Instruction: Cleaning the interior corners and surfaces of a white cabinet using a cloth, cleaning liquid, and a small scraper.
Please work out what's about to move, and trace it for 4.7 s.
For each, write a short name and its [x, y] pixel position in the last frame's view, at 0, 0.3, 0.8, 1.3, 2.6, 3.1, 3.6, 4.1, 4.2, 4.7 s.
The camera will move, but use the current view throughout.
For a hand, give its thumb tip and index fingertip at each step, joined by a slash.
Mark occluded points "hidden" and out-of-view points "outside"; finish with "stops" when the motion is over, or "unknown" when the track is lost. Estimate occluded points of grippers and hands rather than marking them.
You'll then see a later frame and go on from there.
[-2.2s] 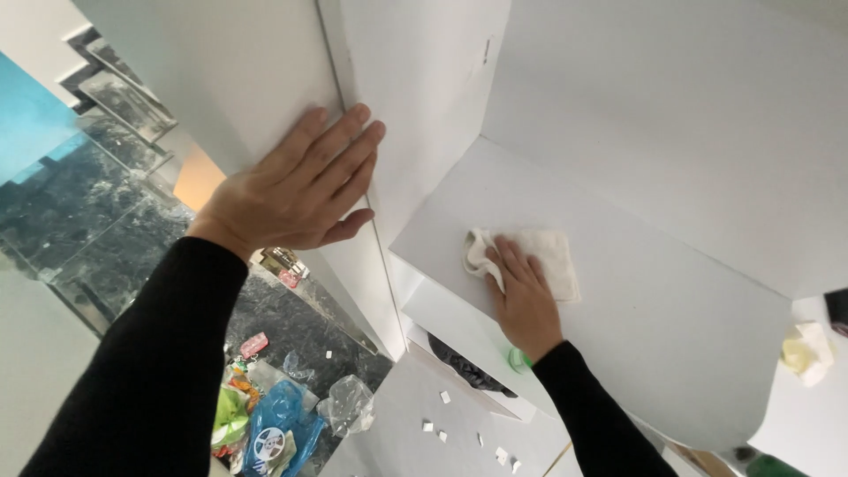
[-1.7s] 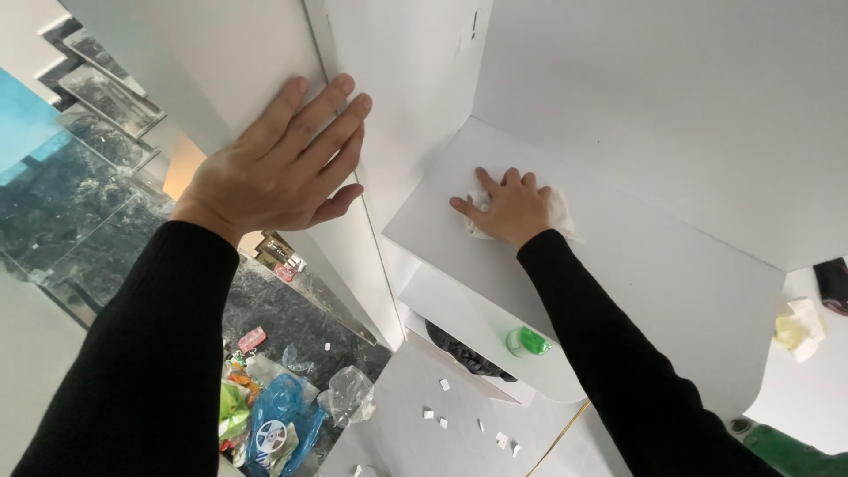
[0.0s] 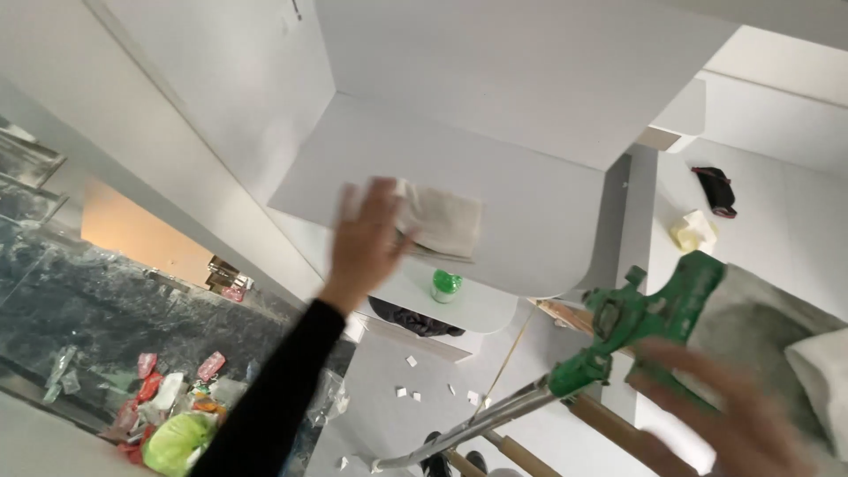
folded stained white cloth: [437, 220] [379, 191] [375, 135] [580, 188] [386, 175] [475, 201] [481, 196] [475, 192] [472, 195] [458, 200]
left hand: [403, 228]/[398, 191] [421, 205]/[416, 174] [431, 139]/[397, 116] [613, 218]/[622, 198] [442, 193]/[427, 162] [511, 231]/[499, 196] [518, 228]/[507, 190] [511, 220]/[500, 178] [511, 223]/[497, 183] [499, 222]/[486, 182]
right hand: [597, 410]/[585, 354] [650, 345]/[670, 270] [611, 337]/[641, 276] [664, 343]/[661, 278] [657, 338]/[655, 275] [667, 335]/[662, 273] [656, 332]/[661, 268] [732, 474]/[768, 459] outside outside

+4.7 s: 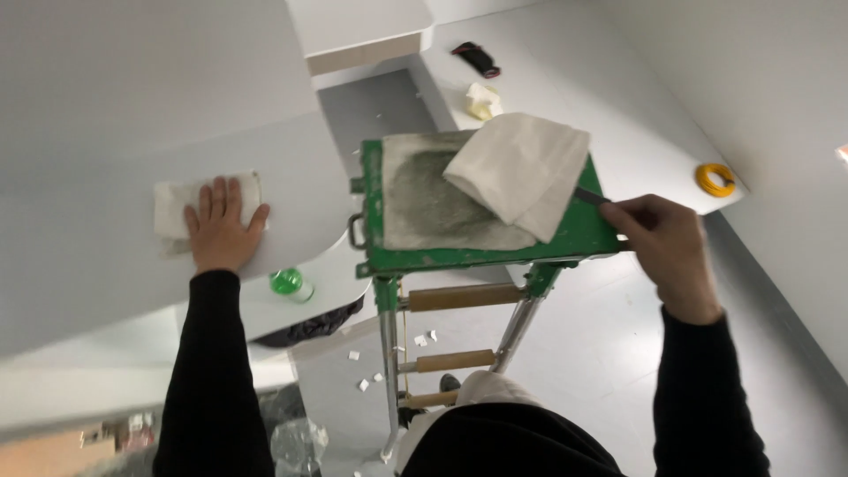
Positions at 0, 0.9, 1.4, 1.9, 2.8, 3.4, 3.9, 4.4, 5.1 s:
folded stained white cloth: [205, 211] [88, 276] stops
small black scraper blade: [594, 199] [307, 292] [203, 205] [287, 206] [251, 176] [273, 158] [257, 149] [254, 143] [245, 152]
left hand: [268, 204]/[236, 177] [321, 287]/[331, 271] [201, 208]/[200, 201] [273, 207]/[272, 203] [246, 184]/[249, 189] [269, 166]/[265, 171] [267, 150]/[265, 158] [255, 154]/[259, 162] [262, 159]/[265, 150]
right hand: [613, 212]/[612, 212] [370, 267]/[373, 272] [396, 216]/[418, 184] [398, 209]/[425, 186] [396, 209]/[418, 194] [404, 206]/[423, 187] [409, 205]/[427, 187] [408, 204]/[424, 189] [416, 200]/[431, 186]

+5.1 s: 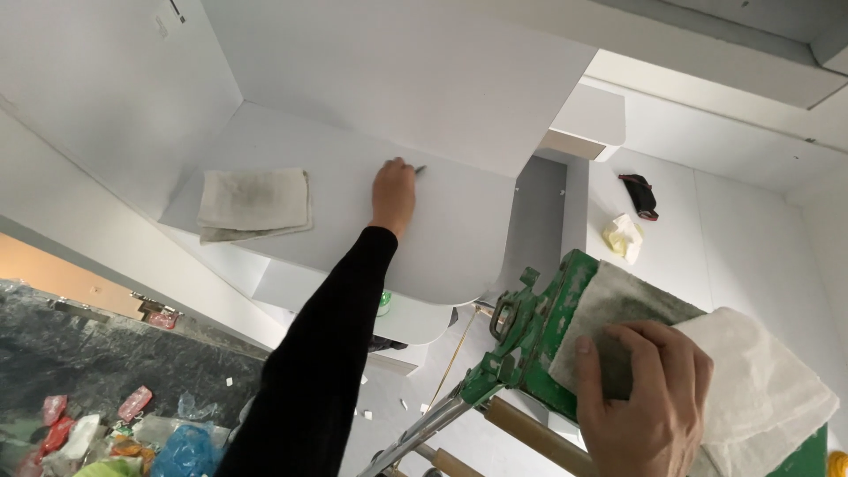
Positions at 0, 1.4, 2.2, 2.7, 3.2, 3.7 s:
small black scraper blade: [417, 171] [443, 199] [475, 286] [484, 265] [484, 261] [660, 303]
left hand: [425, 184]/[432, 178] [438, 205]/[434, 208] [459, 276]/[460, 280] [474, 262]/[470, 267] [479, 263]/[481, 263] [623, 312]/[623, 324]
right hand: [584, 340]/[608, 337] [580, 332]/[602, 328] [586, 335]/[614, 330] [581, 332]/[605, 329] [583, 338]/[609, 335] [787, 438]/[794, 435]

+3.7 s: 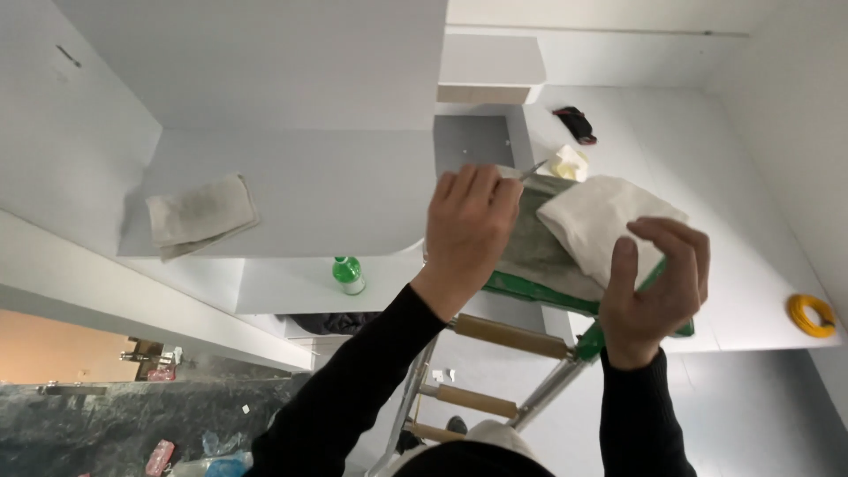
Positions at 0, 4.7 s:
folded stained white cloth: [201, 215] [283, 142]
left hand: [509, 188]/[509, 197] [320, 148]/[303, 128]
right hand: [628, 235]/[631, 230] [526, 243]/[540, 219]

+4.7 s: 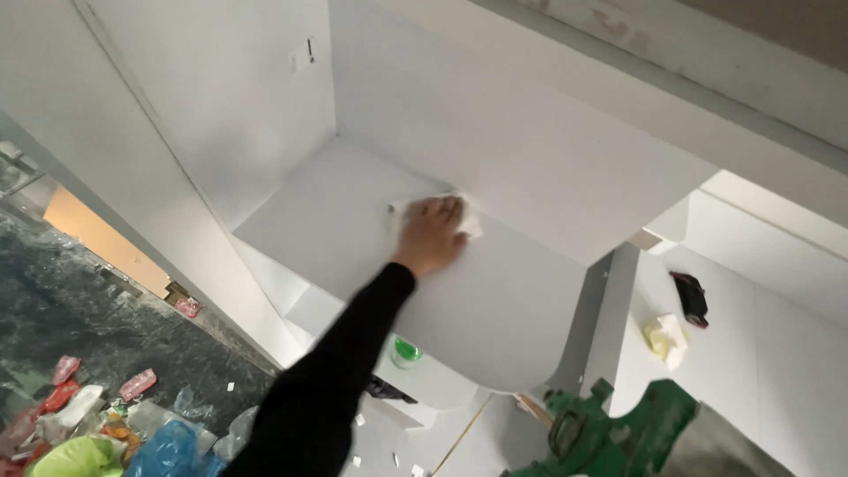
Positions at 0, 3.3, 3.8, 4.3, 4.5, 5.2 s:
folded stained white cloth: [435, 217] [355, 203] [343, 149] [272, 224] [311, 263] [343, 268]
left hand: [458, 231]/[452, 203] [388, 216]/[378, 183] [383, 157]/[364, 136] [307, 227]/[291, 197] [357, 264]/[341, 232] [385, 277]/[364, 233]

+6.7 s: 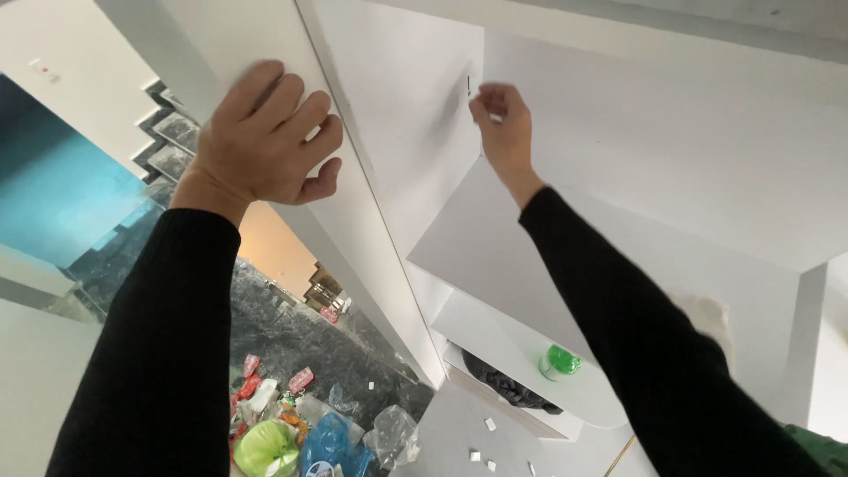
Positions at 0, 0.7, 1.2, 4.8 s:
folded stained white cloth: [702, 325] [702, 325] [702, 325] [627, 365]
right hand: [477, 103]/[482, 93] [477, 85]/[477, 80] [478, 84]/[476, 75] [629, 398]/[622, 347]

